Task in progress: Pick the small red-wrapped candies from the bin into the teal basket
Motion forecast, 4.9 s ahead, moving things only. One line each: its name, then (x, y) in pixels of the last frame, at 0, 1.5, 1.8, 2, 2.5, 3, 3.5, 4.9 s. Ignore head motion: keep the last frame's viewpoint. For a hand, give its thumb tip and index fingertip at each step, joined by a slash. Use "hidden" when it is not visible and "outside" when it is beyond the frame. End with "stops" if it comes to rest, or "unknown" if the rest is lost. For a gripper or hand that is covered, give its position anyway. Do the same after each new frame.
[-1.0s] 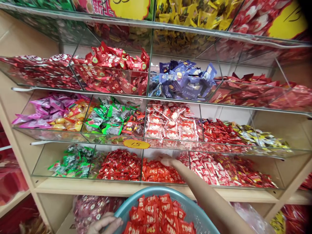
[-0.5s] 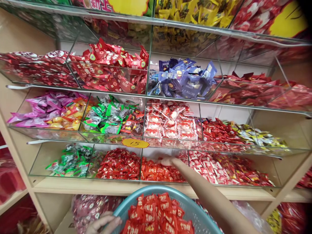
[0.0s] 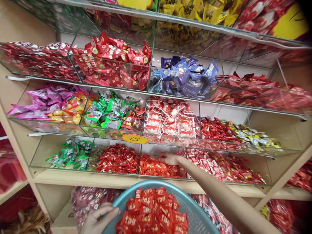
teal plastic basket: (158, 215) (159, 221) (158, 222) (158, 226) (154, 230) outside outside outside
small red-wrapped candy: hidden hidden hidden hidden (161, 164) (160, 168) (165, 166) outside
right hand: (160, 161)/(158, 160) (162, 156)/(163, 154) (164, 152)/(164, 150) (168, 164)/(168, 163) (157, 162)/(159, 166) (158, 166)/(158, 170) (162, 162)/(161, 167) outside

